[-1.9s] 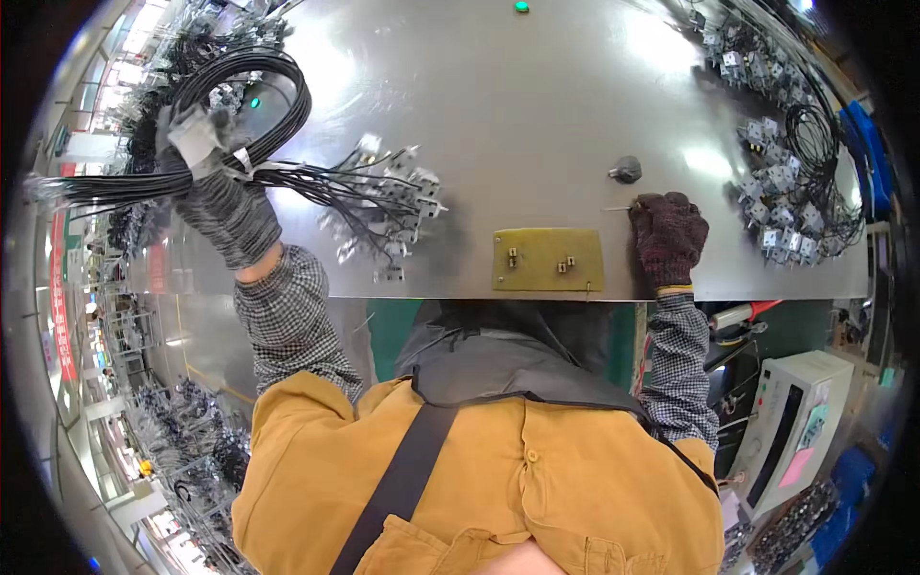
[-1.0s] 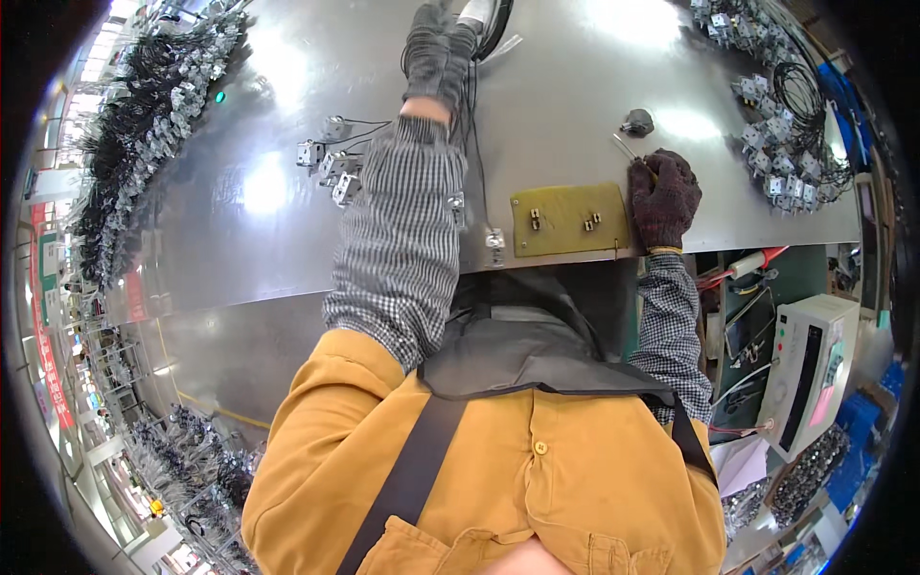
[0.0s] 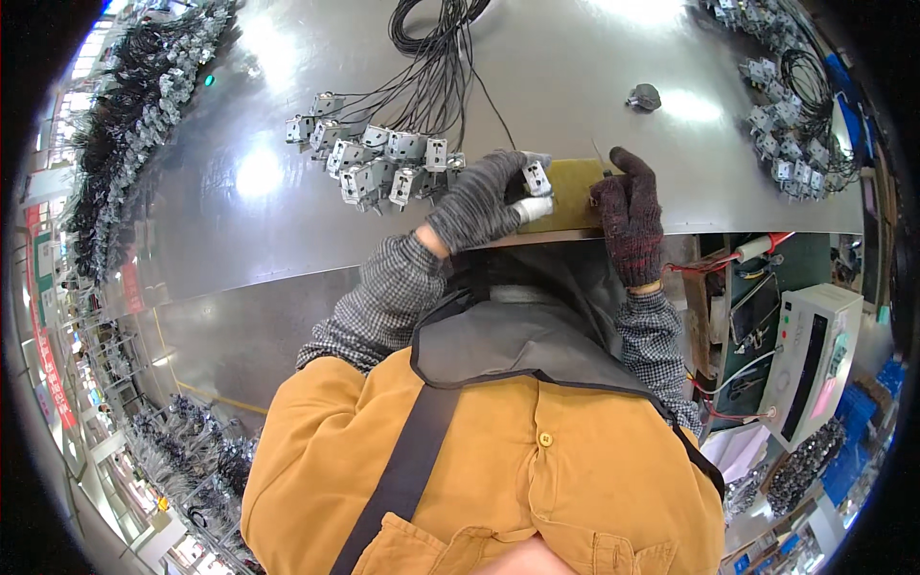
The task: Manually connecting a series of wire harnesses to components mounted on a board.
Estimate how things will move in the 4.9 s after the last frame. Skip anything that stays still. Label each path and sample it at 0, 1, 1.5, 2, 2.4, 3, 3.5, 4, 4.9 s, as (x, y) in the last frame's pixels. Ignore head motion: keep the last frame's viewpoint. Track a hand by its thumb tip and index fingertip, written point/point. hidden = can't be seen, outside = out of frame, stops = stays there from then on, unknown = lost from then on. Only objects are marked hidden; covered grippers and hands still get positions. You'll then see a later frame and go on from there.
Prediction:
bundle of black wires with metal switch components: (424, 98) (427, 95) (427, 94) (436, 88) (436, 80) (450, 97) (464, 99) (468, 99) (472, 94)
thin metal pin tool: (599, 158) hidden hidden (534, 230) (558, 209) (591, 179) (606, 189) hidden hidden
left hand: (542, 207)/(541, 163) (567, 215)/(558, 173) (571, 215)/(561, 175) (437, 189)/(433, 134) (507, 163)/(498, 120) (529, 175)/(517, 150) (559, 203)/(540, 171) (562, 222)/(553, 177) (528, 221)/(529, 158)
right hand: (613, 180)/(616, 160) (590, 218)/(589, 203) (595, 211)/(592, 201) (562, 235)/(556, 226) (570, 211)/(565, 193) (601, 199)/(601, 184) (620, 208)/(621, 194) (586, 215)/(584, 200) (583, 220)/(582, 207)

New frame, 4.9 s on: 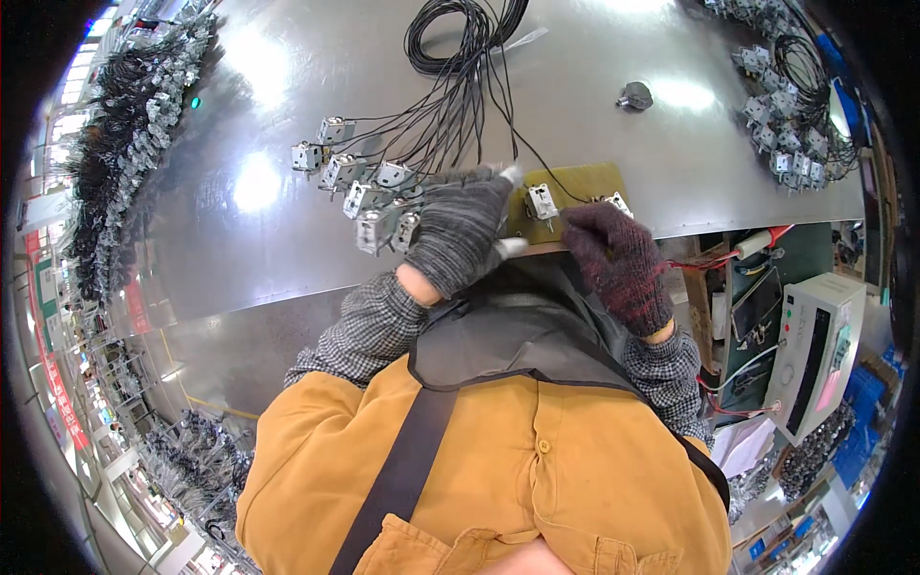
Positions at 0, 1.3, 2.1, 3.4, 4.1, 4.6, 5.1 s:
thin metal pin tool: hidden hidden (547, 218) (575, 182) (564, 208) hidden hidden
left hand: (520, 234)/(517, 171) (548, 237)/(542, 188) (493, 254)/(494, 171) (538, 214)/(526, 177) (557, 229)/(541, 188) (545, 237)/(543, 191) (571, 253)/(557, 180)
right hand: (575, 233)/(574, 219) (584, 233)/(580, 222) (568, 241)/(562, 221) (589, 200)/(584, 179) (582, 224)/(577, 206) (583, 228)/(578, 214) (576, 227)/(572, 212)

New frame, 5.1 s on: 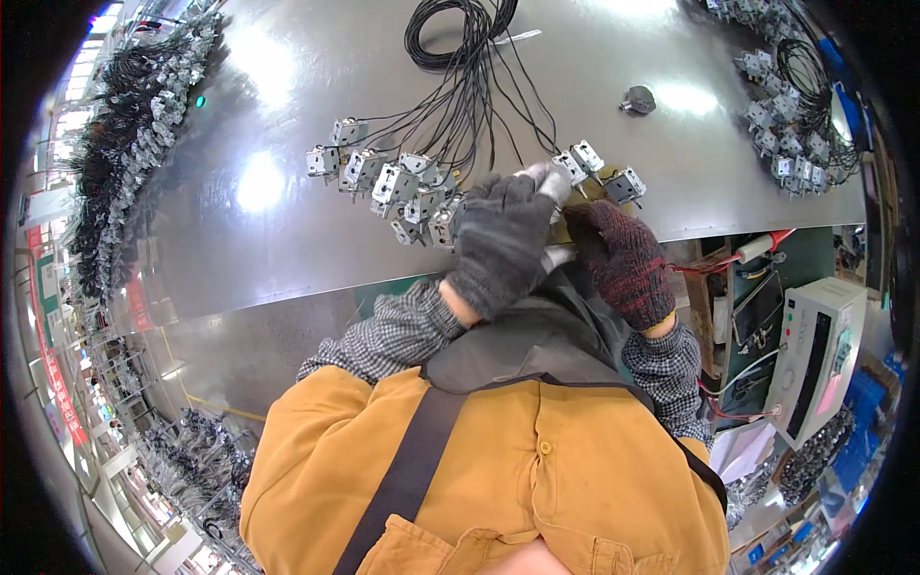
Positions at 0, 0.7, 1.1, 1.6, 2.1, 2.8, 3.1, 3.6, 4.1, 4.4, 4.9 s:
left hand: (573, 256)/(560, 183) (545, 242)/(543, 190) (538, 213)/(532, 180) (544, 239)/(543, 195) (547, 238)/(545, 197) (506, 220)/(496, 168) (529, 201)/(515, 166) (551, 231)/(542, 188) (562, 240)/(544, 190) (560, 236)/(543, 193) (549, 233)/(543, 197)
right hand: (579, 229)/(574, 215) (570, 238)/(566, 216) (596, 207)/(591, 185) (580, 225)/(575, 210) (584, 232)/(579, 216) (536, 261)/(528, 242) (601, 213)/(598, 198) (602, 218)/(602, 204) (581, 232)/(580, 219) stops

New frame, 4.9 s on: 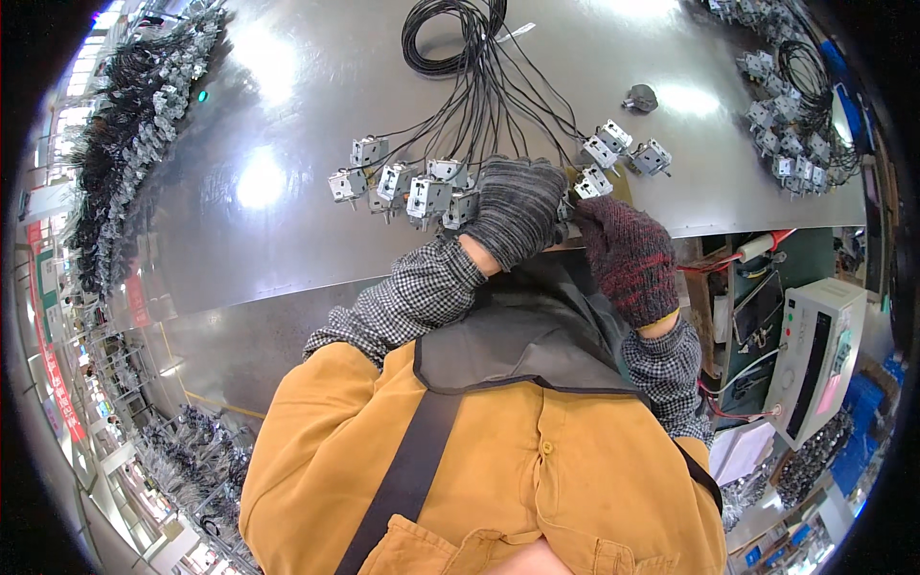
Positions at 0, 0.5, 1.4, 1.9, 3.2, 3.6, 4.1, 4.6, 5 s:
thin metal pin tool: hidden (519, 251) (572, 192) hidden (549, 226) (584, 195) (576, 199) (568, 204) (561, 208)
left hand: (551, 229)/(545, 193) (438, 224)/(447, 167) (551, 216)/(542, 182) (562, 229)/(549, 185) (524, 206)/(515, 158) (544, 205)/(542, 172) (561, 230)/(548, 183) (560, 231)/(550, 184) (541, 220)/(536, 154)
right hand: (586, 222)/(584, 210) (542, 272)/(533, 253) (589, 208)/(584, 192) (588, 221)/(583, 210) (560, 243)/(555, 220) (599, 212)/(595, 195) (584, 221)/(578, 204) (583, 226)/(578, 209) (583, 228)/(577, 210)

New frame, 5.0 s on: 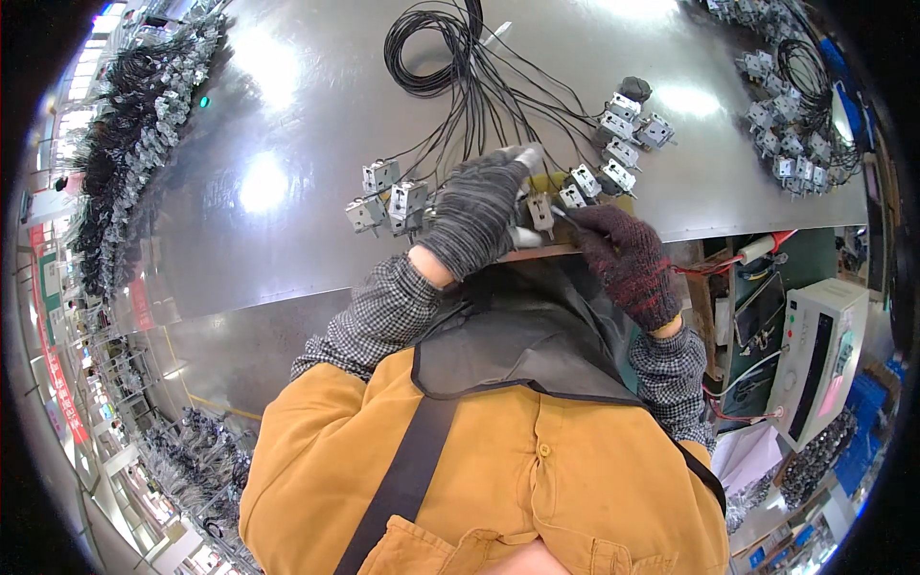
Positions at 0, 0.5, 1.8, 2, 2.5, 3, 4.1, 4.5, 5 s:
thin metal pin tool: (561, 213) hidden hidden hidden hidden hidden hidden hidden (578, 191)
left hand: (541, 225)/(535, 160) (539, 207)/(534, 158) (561, 235)/(544, 197) (561, 234)/(545, 194) (528, 244)/(523, 178) (535, 218)/(529, 184) (551, 235)/(544, 194) (551, 241)/(544, 183) (510, 208)/(507, 158)
right hand: (582, 234)/(577, 215) (581, 231)/(574, 210) (583, 229)/(580, 217) (582, 229)/(576, 215) (559, 252)/(554, 230) (598, 211)/(591, 190) (585, 224)/(579, 211) (565, 253)/(555, 236) (592, 211)/(583, 185)

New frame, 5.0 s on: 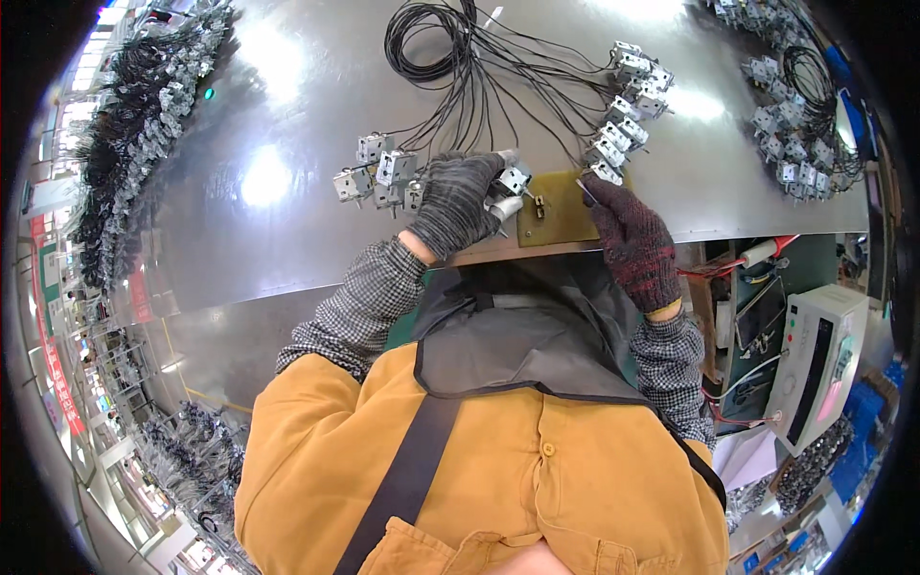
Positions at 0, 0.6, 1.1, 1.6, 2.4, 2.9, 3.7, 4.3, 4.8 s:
bundle of black wires with metal switch components: (494, 95) (500, 95) (518, 101) (521, 104) (521, 100) (517, 94) (526, 97) stops
thin metal pin tool: (585, 190) (577, 193) (570, 199) (560, 208) (543, 223) hidden hidden hidden (543, 216)
left hand: (516, 204)/(514, 155) (534, 186)/(535, 148) (551, 224)/(555, 185) (574, 235)/(552, 186) (522, 239)/(522, 178) (539, 218)/(529, 176) (567, 235)/(549, 194) (568, 231)/(558, 183) (481, 199)/(476, 144)
right hand: (598, 210)/(590, 184) (591, 209)/(583, 186) (591, 216)/(583, 197) (590, 227)/(585, 210) (570, 241)/(562, 224) (599, 208)/(594, 189) (594, 233)/(583, 212) (590, 224)/(582, 207) (569, 235)/(562, 216)

